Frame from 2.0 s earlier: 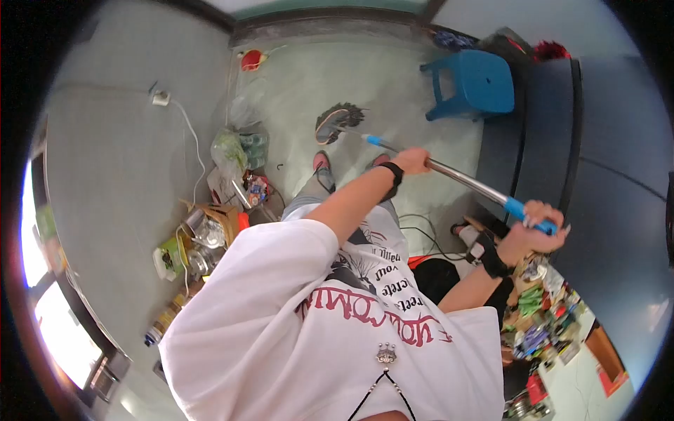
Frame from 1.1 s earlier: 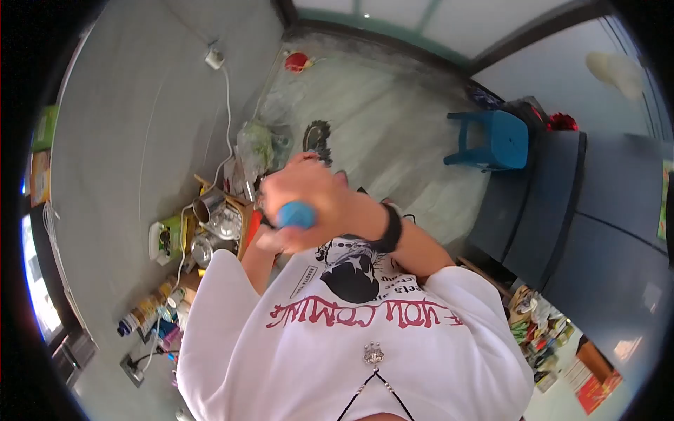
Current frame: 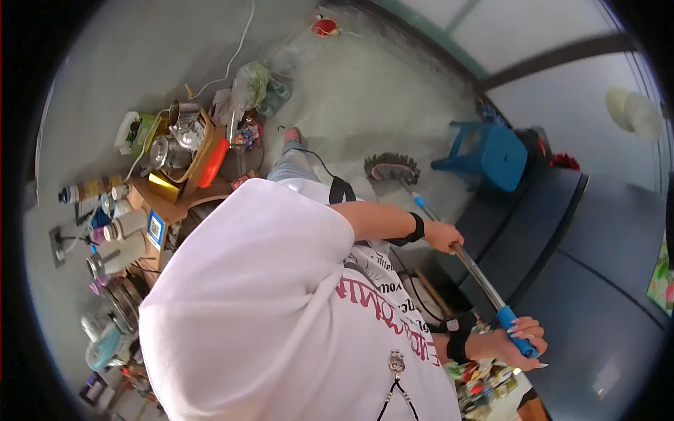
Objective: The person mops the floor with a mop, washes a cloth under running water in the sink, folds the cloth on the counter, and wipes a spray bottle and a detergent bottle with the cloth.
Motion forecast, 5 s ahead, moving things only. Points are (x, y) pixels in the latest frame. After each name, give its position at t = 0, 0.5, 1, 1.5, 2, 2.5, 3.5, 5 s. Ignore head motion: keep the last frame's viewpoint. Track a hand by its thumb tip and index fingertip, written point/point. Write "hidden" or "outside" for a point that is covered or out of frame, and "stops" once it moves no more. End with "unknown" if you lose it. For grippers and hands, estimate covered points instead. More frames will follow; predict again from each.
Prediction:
mop with blue and silver handle: (424, 207) (428, 171) (248, 63) (266, 90) (399, 247) (421, 276) (266, 151) (254, 240)
left hand: (452, 252)/(456, 247) (429, 189)/(430, 182) (319, 123)/(338, 116) (290, 107)/(299, 100) (384, 232)/(394, 233) (396, 310)/(401, 306) (296, 144)/(301, 140) (308, 255)/(310, 247)
right hand: (539, 361)/(532, 335) (520, 181)/(488, 154) unknown

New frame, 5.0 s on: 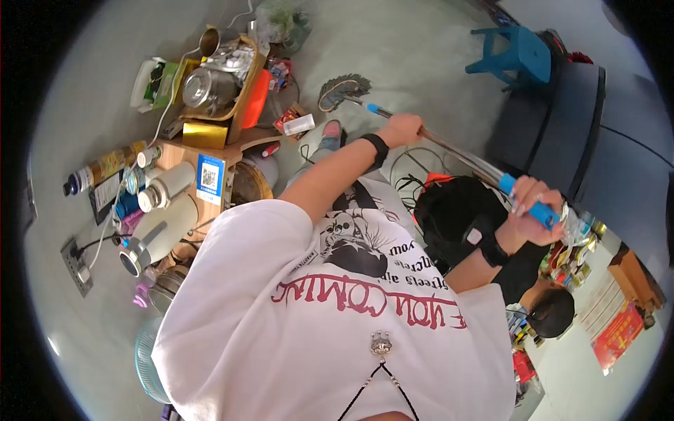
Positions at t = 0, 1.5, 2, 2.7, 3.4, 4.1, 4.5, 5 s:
mop with blue and silver handle: (383, 114) (443, 225) (399, 213) (326, 239) (398, 274) (352, 260) (296, 294) (366, 305)
left hand: (420, 136)/(417, 130) (430, 224)/(436, 218) (420, 224)/(422, 219) (333, 201)/(335, 192) (406, 255)/(407, 249) (394, 254)/(392, 250) (325, 253)/(324, 248) (381, 271)/(383, 267)
right hand: (563, 227)/(542, 198) (498, 355)/(484, 337) (494, 352)/(482, 336) (364, 361)/(352, 335) (461, 372)/(452, 361) (473, 351)/(459, 342) (377, 380)/(357, 363) (430, 385)/(420, 373)

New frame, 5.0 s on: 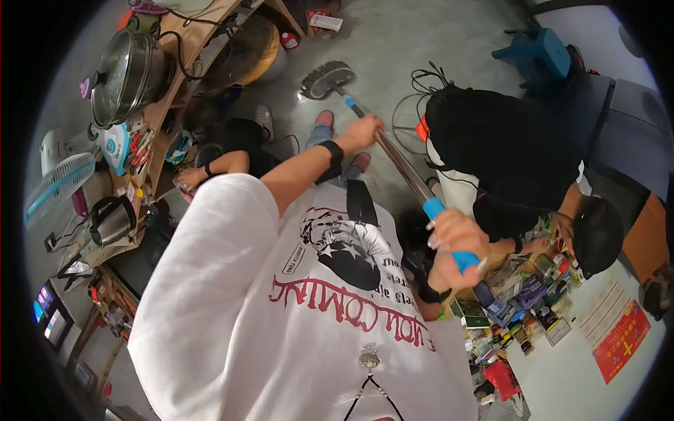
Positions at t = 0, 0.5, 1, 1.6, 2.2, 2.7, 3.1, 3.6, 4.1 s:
mop with blue and silver handle: (358, 111) (392, 151) (293, 109) (392, 199) (397, 224) (328, 231) (364, 266) (384, 313) (332, 309)
left hand: (377, 131)/(381, 129) (428, 190)/(428, 180) (342, 122)/(341, 114) (413, 202)/(421, 191) (422, 235)/(420, 228) (349, 221)/(355, 215) (376, 254)/(380, 252) (395, 310)/(399, 304) (355, 303)/(358, 297)
right hand: (479, 267)/(448, 245) (518, 301)/(503, 286) (460, 187)/(426, 169) (497, 332)/(478, 313) (498, 342)/(486, 328) (411, 350)/(396, 336) (395, 387)/(387, 372) (406, 414)/(401, 402) (373, 409)/(365, 399)

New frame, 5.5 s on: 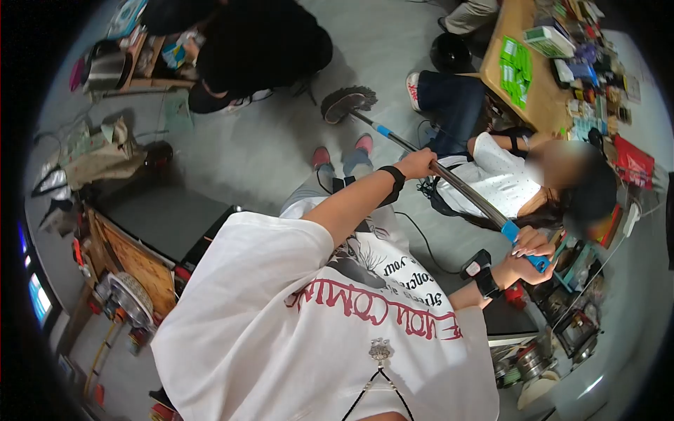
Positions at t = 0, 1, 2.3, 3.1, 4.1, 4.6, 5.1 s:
mop with blue and silver handle: (394, 138) (252, 196) (243, 239) (165, 242) (201, 266) (143, 230) (196, 266)
left hand: (435, 173)/(432, 163) (259, 184)/(254, 177) (301, 204)/(285, 196) (187, 217)/(180, 213) (253, 251)/(248, 251) (172, 206)/(167, 206) (223, 233)/(219, 234)
right hand: (552, 265)/(534, 252) (268, 198)/(266, 208) (314, 238)/(296, 225) (174, 243)/(176, 240) (258, 288)/(259, 283) (157, 234)/(164, 231) (207, 267)/(223, 269)

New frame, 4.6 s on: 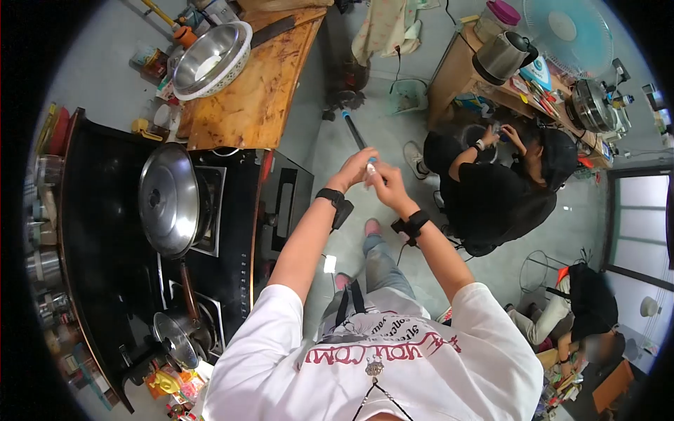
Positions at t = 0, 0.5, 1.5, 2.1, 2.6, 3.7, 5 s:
mop with blue and silver handle: (351, 125) (344, 230) (367, 257) (391, 198) (320, 310) (304, 384) outside
left hand: (375, 168)/(375, 160) (379, 265)/(375, 257) (401, 261)/(397, 256) (446, 178)/(440, 176) (332, 268)/(327, 267) (309, 339)/(305, 339) outside
right hand: (368, 170)/(370, 179) (375, 286)/(365, 294) (439, 354)/(430, 346) (561, 135)/(544, 133) (321, 226)/(322, 242) (299, 371)/(289, 376) outside

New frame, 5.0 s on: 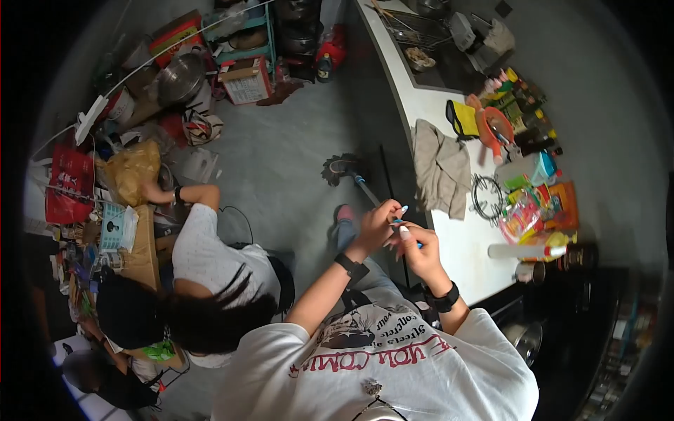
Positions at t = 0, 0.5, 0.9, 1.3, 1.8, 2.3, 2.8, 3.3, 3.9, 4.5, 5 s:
mop with blue and silver handle: (364, 187) (391, 99) (385, 106) (379, 75) (355, 33) (364, 28) (335, 37) (352, 33) (359, 33) stops
left hand: (403, 210)/(399, 210) (419, 127)/(420, 125) (417, 153)/(414, 146) (408, 112)/(405, 107) (357, 60)/(356, 56) (374, 42)/(370, 40) (347, 28)/(345, 30) (375, 25)/(369, 21) (397, 1)/outside outside outside
right hand: (404, 227)/(396, 243) (454, 104)/(444, 109) (454, 140)/(446, 142) (438, 89)/(431, 90) (353, 10)/(349, 16) outside/(372, 5) (405, 4)/(408, 3) (394, 60)/(393, 65) (389, 93)/(389, 100) (406, 130)/(403, 136) (418, 174)/(416, 177)

